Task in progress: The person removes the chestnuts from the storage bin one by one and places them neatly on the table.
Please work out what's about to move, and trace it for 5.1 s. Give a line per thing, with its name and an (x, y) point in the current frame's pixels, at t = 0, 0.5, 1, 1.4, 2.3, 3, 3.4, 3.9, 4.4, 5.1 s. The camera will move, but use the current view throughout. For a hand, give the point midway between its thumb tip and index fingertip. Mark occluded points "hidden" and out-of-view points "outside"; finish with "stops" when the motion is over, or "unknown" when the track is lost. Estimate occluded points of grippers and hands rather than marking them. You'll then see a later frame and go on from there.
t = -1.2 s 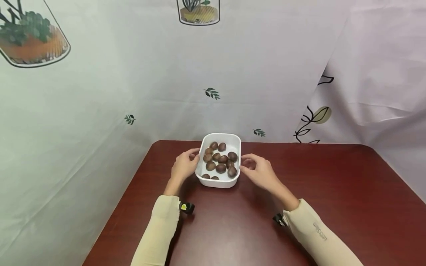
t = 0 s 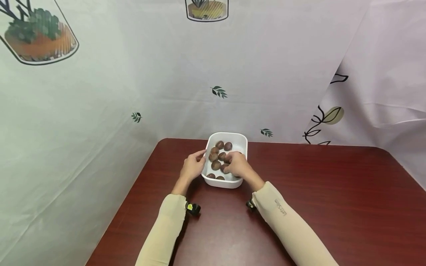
brown chestnut: (224, 168) (221, 170) (219, 170) (221, 164) (247, 152) (256, 158) (256, 162) stops
right hand: (222, 169) (218, 171) (216, 172) (218, 166) (245, 154) (255, 160) (255, 164) (255, 164) (256, 161) (232, 153)

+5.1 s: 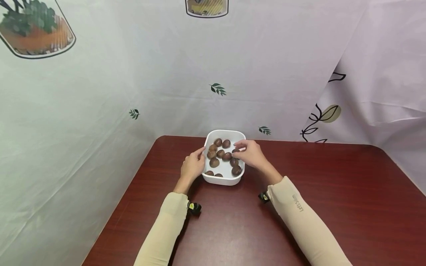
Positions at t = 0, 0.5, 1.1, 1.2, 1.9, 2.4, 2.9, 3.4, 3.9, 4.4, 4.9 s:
brown chestnut: (210, 174) (210, 174) (210, 174) (210, 174) (211, 173) (211, 173) (215, 162) (237, 153) (256, 151) (267, 154) (268, 159)
right hand: (231, 151) (213, 161) (207, 171) (207, 173) (207, 177) (207, 175) (211, 165) (235, 154) (252, 151) (264, 156) (265, 160)

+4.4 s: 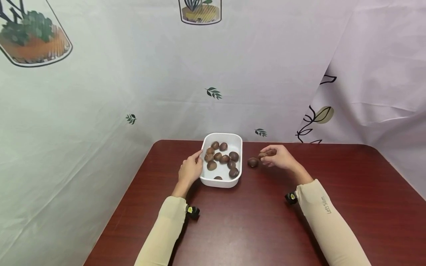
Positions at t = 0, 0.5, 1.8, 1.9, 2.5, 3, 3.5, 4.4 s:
right hand: (260, 157) (261, 162) (262, 158) (262, 157) (234, 158) (215, 170) (212, 175) (209, 179)

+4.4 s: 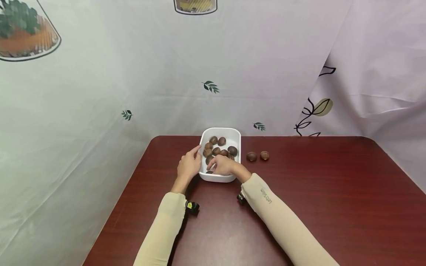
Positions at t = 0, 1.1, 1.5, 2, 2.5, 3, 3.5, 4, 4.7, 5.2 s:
brown chestnut: (210, 171) (208, 167) (216, 158) (229, 154) (248, 151) (263, 155) (257, 186) stops
right hand: (208, 175) (205, 170) (213, 162) (225, 156) (245, 152) (266, 156) (268, 156) (267, 157) (262, 161) (254, 163)

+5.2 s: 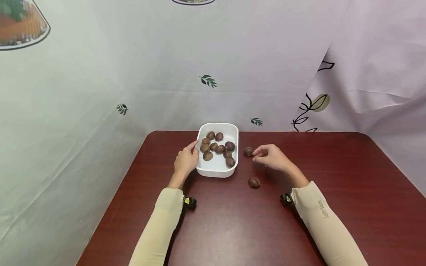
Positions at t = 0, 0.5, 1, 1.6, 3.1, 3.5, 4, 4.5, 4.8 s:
brown chestnut: (254, 183) (254, 183) (254, 182) (252, 174) (272, 151) stops
right hand: (252, 159) (245, 171) (250, 186) (250, 176) (270, 147) (238, 140) (203, 154) (202, 159) (201, 160)

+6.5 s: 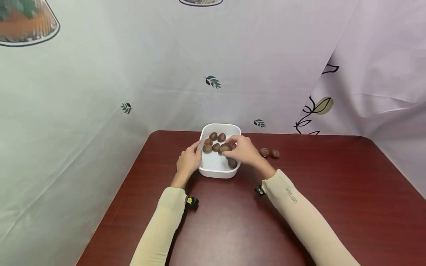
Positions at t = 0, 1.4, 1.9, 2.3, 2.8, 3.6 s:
brown chestnut: (224, 149) (284, 153) stops
right hand: (222, 150) (284, 152) (282, 155) (266, 143) (234, 142) (217, 150)

